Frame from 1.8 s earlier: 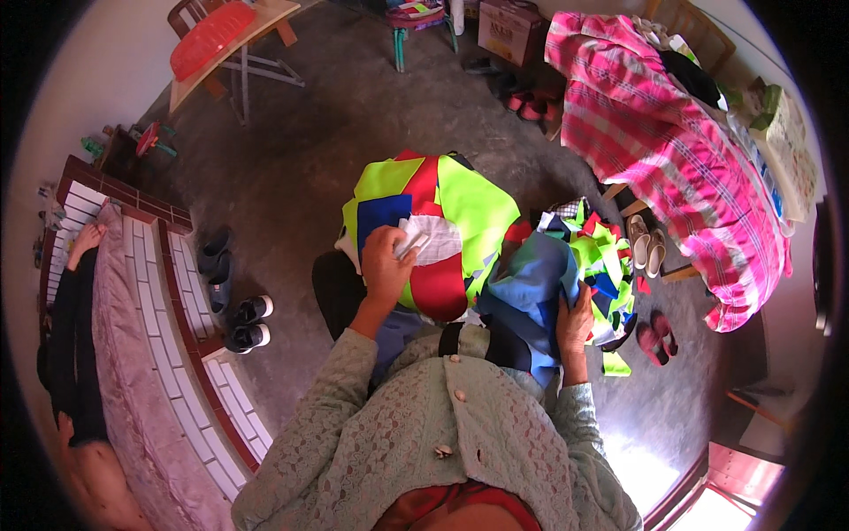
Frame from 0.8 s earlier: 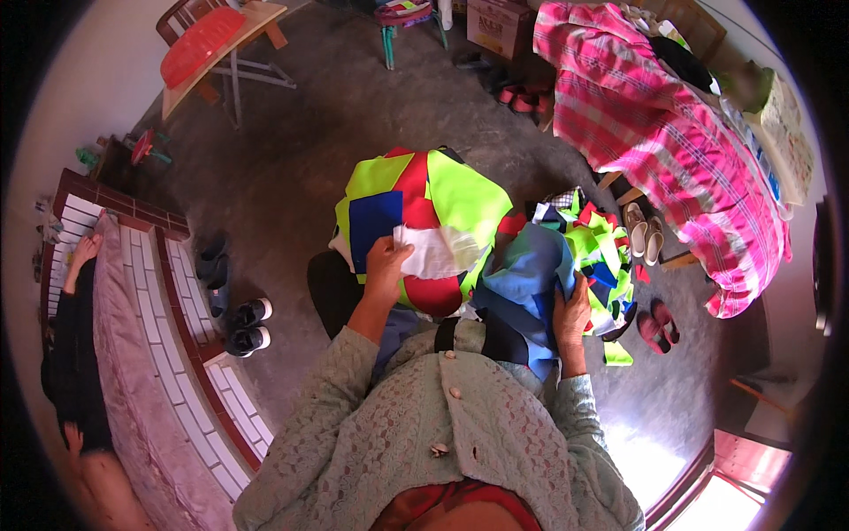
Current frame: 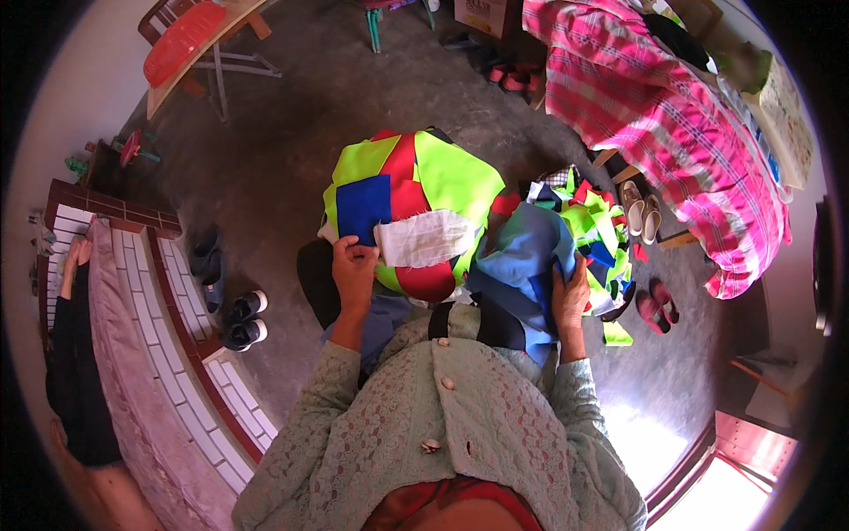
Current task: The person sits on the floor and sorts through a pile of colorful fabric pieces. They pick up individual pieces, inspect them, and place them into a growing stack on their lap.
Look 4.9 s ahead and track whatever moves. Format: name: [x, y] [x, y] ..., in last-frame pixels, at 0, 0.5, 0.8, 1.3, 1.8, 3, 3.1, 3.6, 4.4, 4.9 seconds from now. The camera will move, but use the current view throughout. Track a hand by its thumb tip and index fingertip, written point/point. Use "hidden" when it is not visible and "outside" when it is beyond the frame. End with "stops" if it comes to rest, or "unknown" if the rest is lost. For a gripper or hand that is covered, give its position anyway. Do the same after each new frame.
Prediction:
royal blue fabric square: [539, 289] [542, 290] [547, 292] [552, 293] [548, 295] [425, 121] [417, 145] [415, 166] stops
light blue cloth: [525, 262] [525, 259] [525, 258] [541, 244] [541, 244] [539, 264] stops
left hand: [379, 251]/[359, 238] [379, 247]/[366, 234] [399, 241]/[391, 228] [535, 286]/[527, 272] [529, 292]/[517, 291] [411, 131]/[396, 113] [400, 163]/[384, 149] [400, 182]/[381, 164] [401, 181]/[381, 157] [421, 207]/[415, 186]
right hand: [558, 269]/[573, 255] [557, 264]/[572, 253] [566, 266]/[573, 253] [577, 265]/[577, 258] [569, 267]/[571, 258] stops

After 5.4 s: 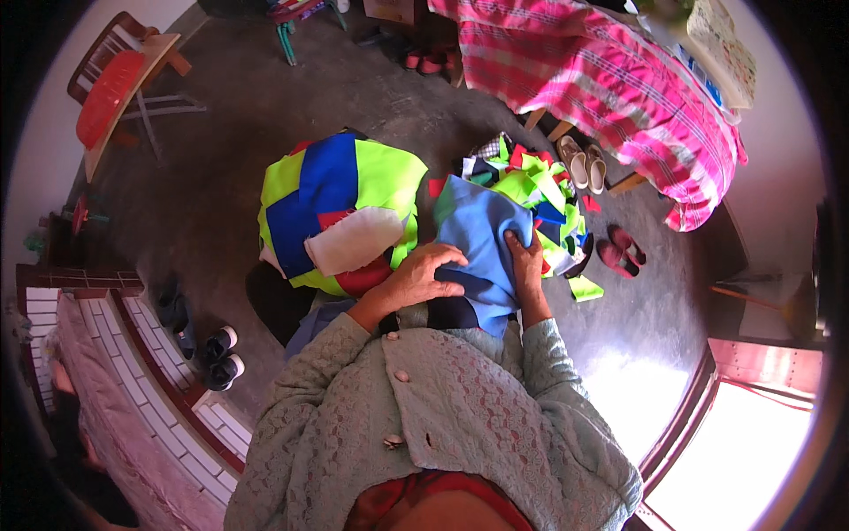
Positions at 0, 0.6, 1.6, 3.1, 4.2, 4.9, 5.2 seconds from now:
light blue cloth: [482, 242] [480, 242] [479, 244] [472, 285] [482, 289] [477, 283] [477, 282]
left hand: [459, 290]/[462, 262] [461, 288]/[460, 280] [455, 310]/[457, 287] [453, 280]/[454, 274] [460, 278]/[460, 270] [456, 274]/[460, 266] [453, 274]/[458, 264]
right hand: [507, 232]/[513, 221] [509, 231]/[513, 221] [508, 246]/[516, 229] [475, 276]/[472, 260] [477, 274]/[483, 264] [480, 268]/[471, 258] [475, 286]/[469, 270]

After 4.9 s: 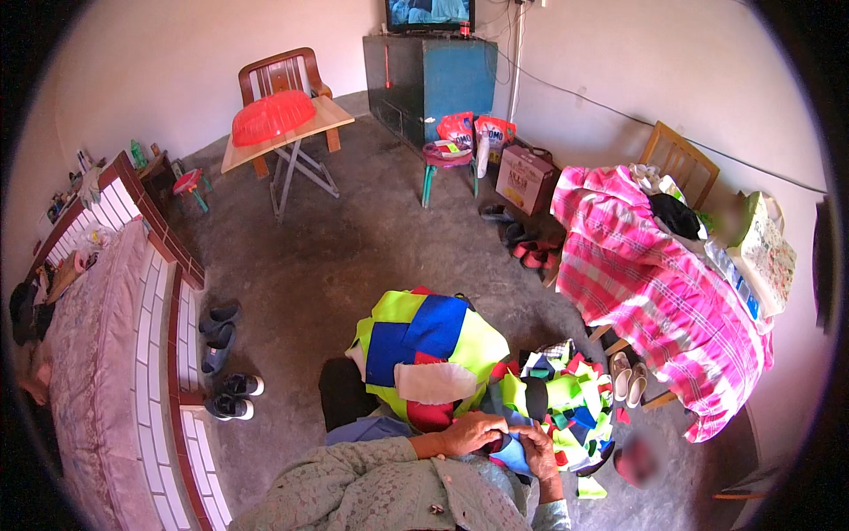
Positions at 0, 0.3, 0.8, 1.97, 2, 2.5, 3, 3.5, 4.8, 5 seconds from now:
pink fabric piece: [499, 478] [499, 478] [499, 478] [499, 478] [499, 478] [493, 465] [495, 461] [475, 419] [439, 403] [388, 382]
light blue cloth: [511, 449] [512, 447] [512, 440] [540, 417] stops
left hand: [498, 437]/[504, 431] [496, 436]/[505, 429] [497, 435]/[503, 429] [488, 470]/[489, 466] [488, 471]/[489, 466] [489, 448]/[494, 447] [489, 438]/[498, 434] [471, 371]/[477, 366] [414, 378]/[414, 369] [372, 353]/[372, 344]
right hand: [517, 439]/[514, 429] [509, 450]/[509, 437] [516, 438]/[519, 434] [583, 428]/[579, 419] [583, 428]/[578, 419] [576, 431]/[572, 422] [570, 428]/[567, 416] [562, 420]/[557, 416] stops

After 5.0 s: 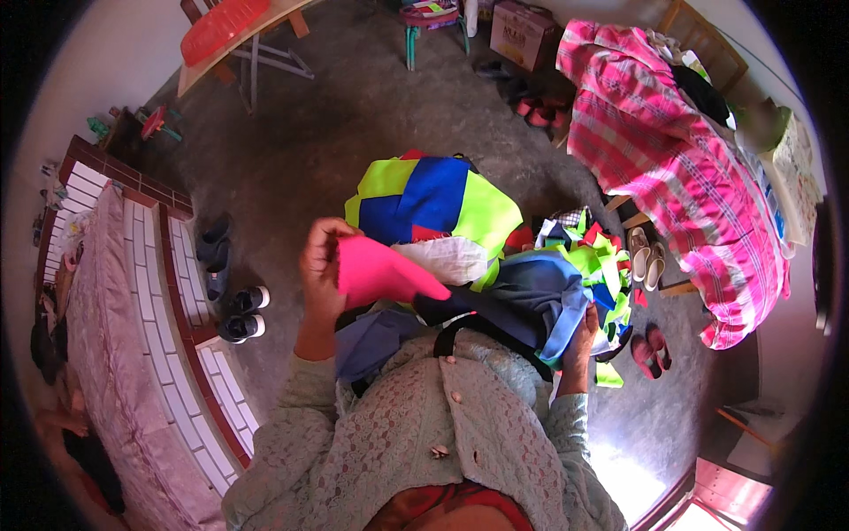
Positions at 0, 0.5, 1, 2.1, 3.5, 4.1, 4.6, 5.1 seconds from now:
pink fabric piece: [381, 273] [327, 125] [403, 222] [418, 243] [415, 231] stops
light blue cloth: [562, 299] [564, 298] [562, 296] [562, 299] [558, 298] [552, 299] [540, 287] [553, 288]
left hand: [353, 242]/[351, 232] [337, 111]/[321, 112] [449, 257]/[447, 250] [403, 184]/[405, 183] [445, 209]/[434, 181] [547, 326]/[539, 307] [498, 261]/[503, 253] [543, 264]/[545, 250]
right hand: [583, 302]/[576, 297] [583, 301]/[577, 299] [583, 301]/[576, 301] [581, 302]/[575, 301] [580, 302]/[572, 301] [569, 305]/[572, 304] stops

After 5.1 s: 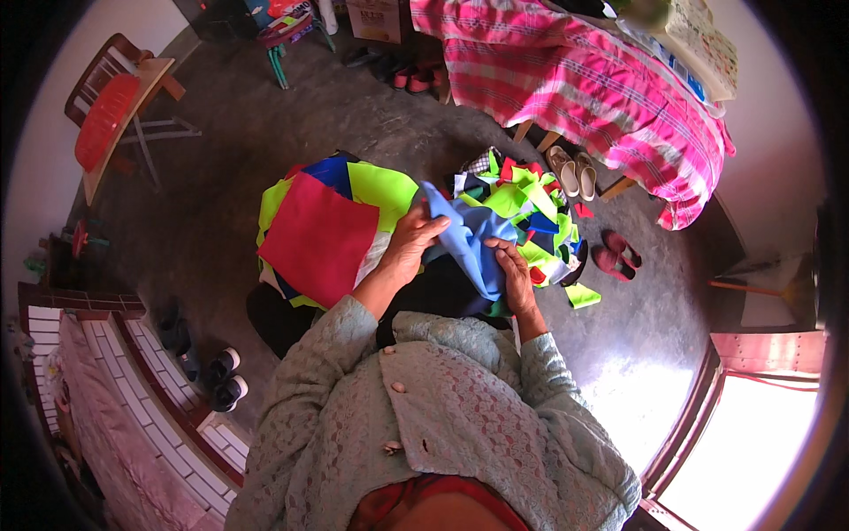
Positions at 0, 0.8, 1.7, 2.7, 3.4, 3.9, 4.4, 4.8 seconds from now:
light blue cloth: [471, 239] [507, 257] [489, 260] stops
neon green fabric piece: hidden [453, 229] [453, 226] [452, 226] [445, 229] [435, 230] [412, 222] [343, 190]
left hand: [448, 221]/[447, 206] [442, 257]/[436, 244] [456, 247]/[444, 220] [449, 226]/[435, 226] [442, 220]/[435, 221] [427, 213]/[420, 213] [393, 193]/[392, 192] [312, 171]/[315, 167]
right hand: [497, 254]/[491, 243] [522, 240]/[501, 228] [481, 250]/[482, 233] [481, 249]/[483, 232] [482, 246]/[480, 238] [487, 248]/[485, 242] stops

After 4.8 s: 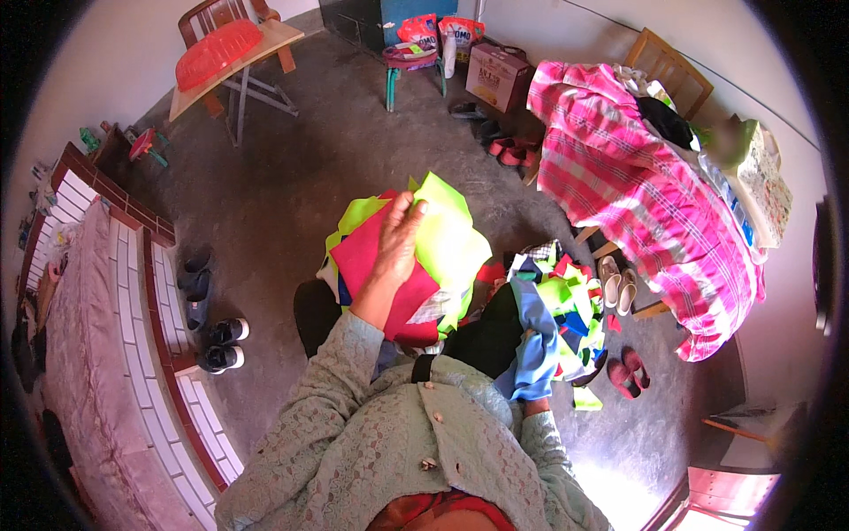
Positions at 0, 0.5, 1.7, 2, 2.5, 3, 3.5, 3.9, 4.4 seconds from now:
neon green fabric piece: [444, 232] [340, 167] [385, 241] [385, 243] [389, 242] [415, 135] [438, 239] stops
neon green angled fabric strip: hidden hidden hidden hidden [383, 283] [383, 283] [383, 283] [386, 263] [376, 258]
left hand: [424, 204]/[426, 202] [313, 147]/[318, 144] [392, 288]/[383, 277] [374, 271]/[352, 257] [375, 254]/[357, 249] [403, 129]/[403, 118] [422, 259]/[421, 252] [381, 254]/[378, 252] [396, 294]/[393, 284]

